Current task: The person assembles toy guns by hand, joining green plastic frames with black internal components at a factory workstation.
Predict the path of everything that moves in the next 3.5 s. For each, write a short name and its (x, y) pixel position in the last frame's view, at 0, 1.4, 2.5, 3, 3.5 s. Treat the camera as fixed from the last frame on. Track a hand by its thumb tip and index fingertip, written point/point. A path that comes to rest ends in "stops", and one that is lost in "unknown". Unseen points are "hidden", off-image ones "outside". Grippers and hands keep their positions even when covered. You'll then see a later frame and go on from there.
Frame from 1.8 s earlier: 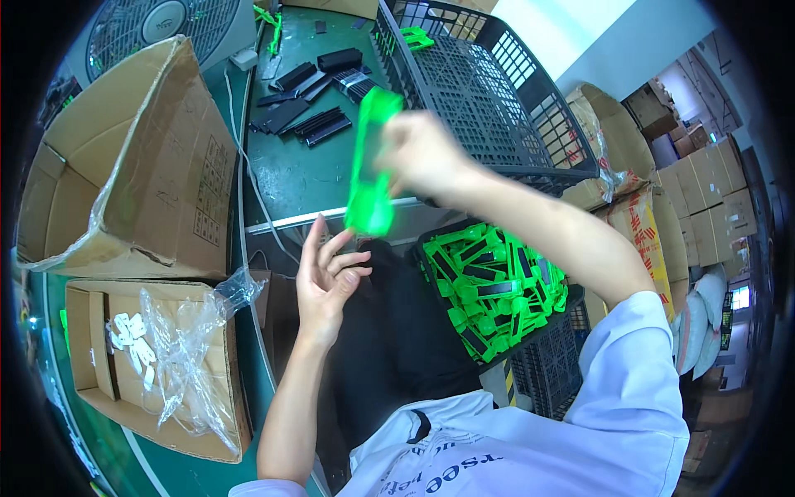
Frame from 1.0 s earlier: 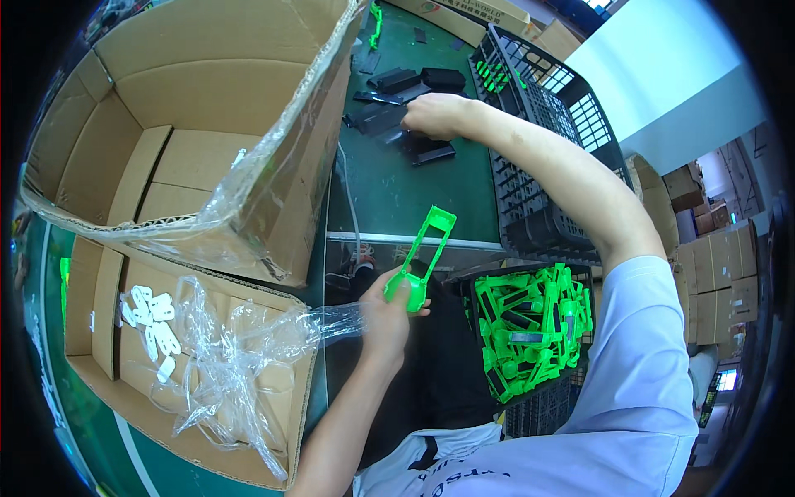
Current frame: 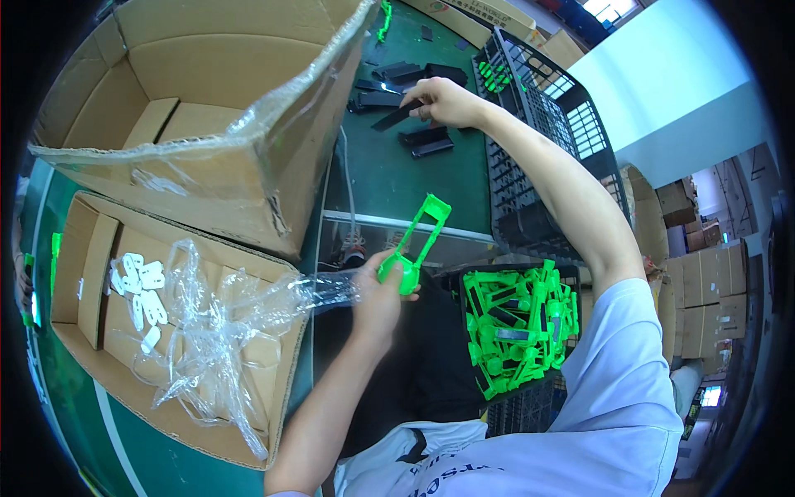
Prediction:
green plastic toy gun frame: (415, 244) (434, 253) (434, 254) (447, 258) (452, 279)
black rectangular strip: (396, 117) (448, 257) (465, 259) (465, 270) (457, 276)
left hand: (401, 263)/(405, 252) (420, 266)/(420, 257) (418, 262)/(426, 260) (429, 271)/(436, 260) (421, 273)/(422, 277)
right hand: (414, 117)/(407, 109) (465, 245)/(475, 233) (483, 251)/(495, 239) (480, 265)/(494, 255) (494, 268)/(509, 258)

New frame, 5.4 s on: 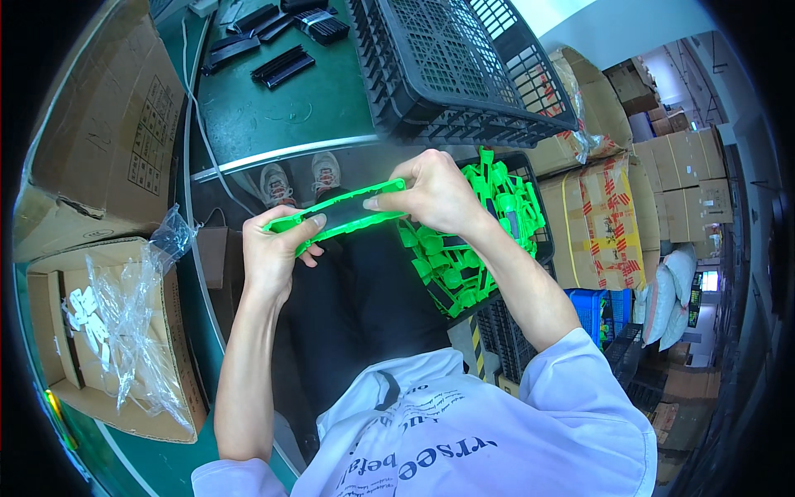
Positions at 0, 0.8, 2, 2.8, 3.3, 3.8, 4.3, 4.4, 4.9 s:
green plastic toy gun frame: (340, 215) (384, 299) (570, 211) (636, 183) stops
black rectangular strip: (347, 211) (370, 300) (538, 216) (504, 171) hidden hidden hidden hidden hidden
green plastic toy gun frame: hidden hidden outside outside outside (414, 1) (440, 107) (387, 129) (325, 196)
right hand: (377, 206)/(391, 202) (404, 299)/(416, 305) (534, 231)/(542, 229) (547, 114)/(546, 116) (411, 5)/outside (411, 11)/(415, 10) (392, 150)/(409, 142) (356, 176)/(376, 161) (302, 71)/(298, 65)

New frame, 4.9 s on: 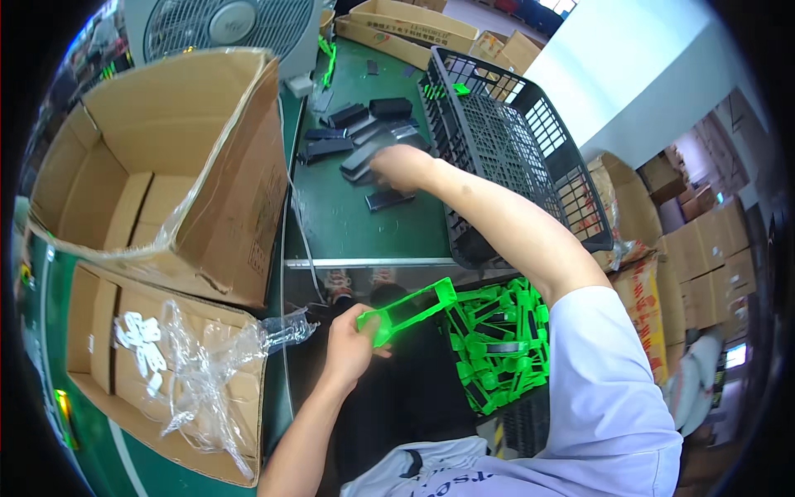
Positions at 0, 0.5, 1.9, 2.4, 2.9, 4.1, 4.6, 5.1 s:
green plastic toy gun frame: (407, 311) (390, 295) (389, 292) (386, 300) (402, 308) (526, 326) hidden hidden
black rectangular strip: hidden (367, 173) (400, 296) (391, 295) (405, 303) (525, 331) hidden hidden
left hand: (377, 313)/(383, 320) (368, 307)/(374, 309) (366, 302)/(374, 293) (360, 305)/(368, 301) (382, 312)/(380, 314) (406, 343)/(379, 299) (388, 335)/(369, 303) (386, 346)/(374, 315)
right hand: (387, 183)/(383, 176) (391, 183)/(382, 175) (408, 288)/(423, 284) (416, 281)/(424, 279) (428, 297)/(443, 292) (528, 348)/(543, 334) (617, 287)/(615, 287) (462, 105)/(461, 101)

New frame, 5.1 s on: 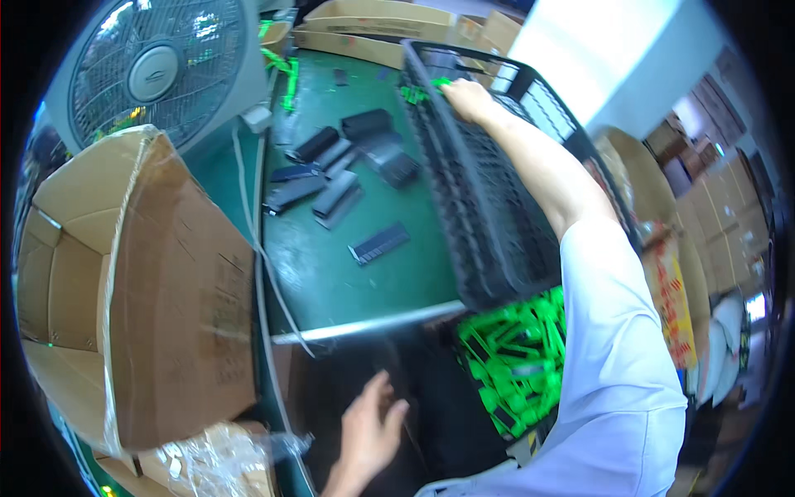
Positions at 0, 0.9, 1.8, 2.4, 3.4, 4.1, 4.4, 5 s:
green plastic toy gun frame: (429, 89) (374, 354) (395, 336) (397, 338) (397, 340) (382, 334) stops
black rectangular strip: hidden hidden (355, 198) (364, 204) (366, 212) (407, 334) (408, 364) (413, 353)
left hand: (400, 405)/(383, 373) (358, 366)/(375, 360) (359, 360)/(374, 357) (361, 362)/(376, 358) (359, 362)/(375, 359) (357, 362)/(364, 352) (365, 374)/(363, 335) (365, 384)/(363, 345)
right hand: (454, 100)/(451, 95) (394, 361)/(390, 342) (368, 210)/(364, 186) (372, 215)/(367, 191) (374, 218)/(371, 200) (373, 308)/(369, 332) (384, 350)/(384, 367) (382, 334)/(383, 350)

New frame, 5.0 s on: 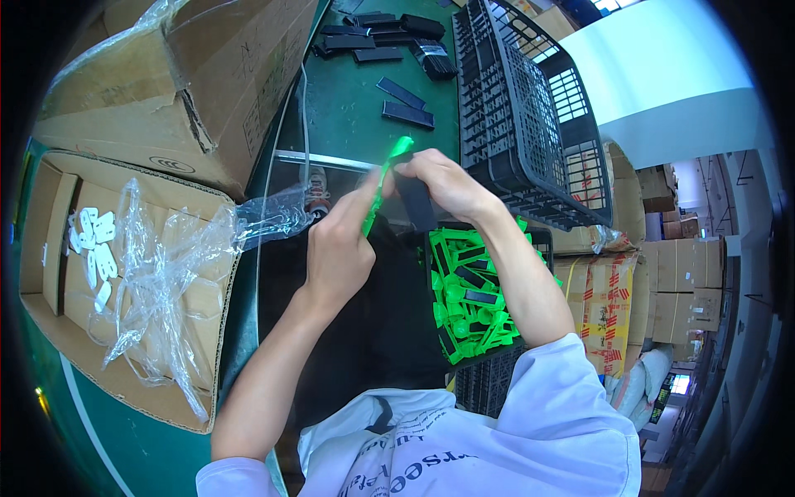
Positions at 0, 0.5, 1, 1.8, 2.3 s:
green plastic toy gun frame: (384, 184) (380, 185) (387, 190) (403, 221) (399, 229)
black rectangular strip: (416, 199) (401, 184) (396, 188) (411, 218) (406, 228)
left hand: (356, 220)/(377, 170) (358, 209)/(365, 189) (355, 211)/(364, 194) (386, 225)/(381, 224) (375, 230)/(364, 233)
right hand: (395, 169)/(386, 191) (407, 175)/(421, 156) (409, 181)/(428, 170) (436, 216)/(439, 215) (420, 258)/(438, 212)

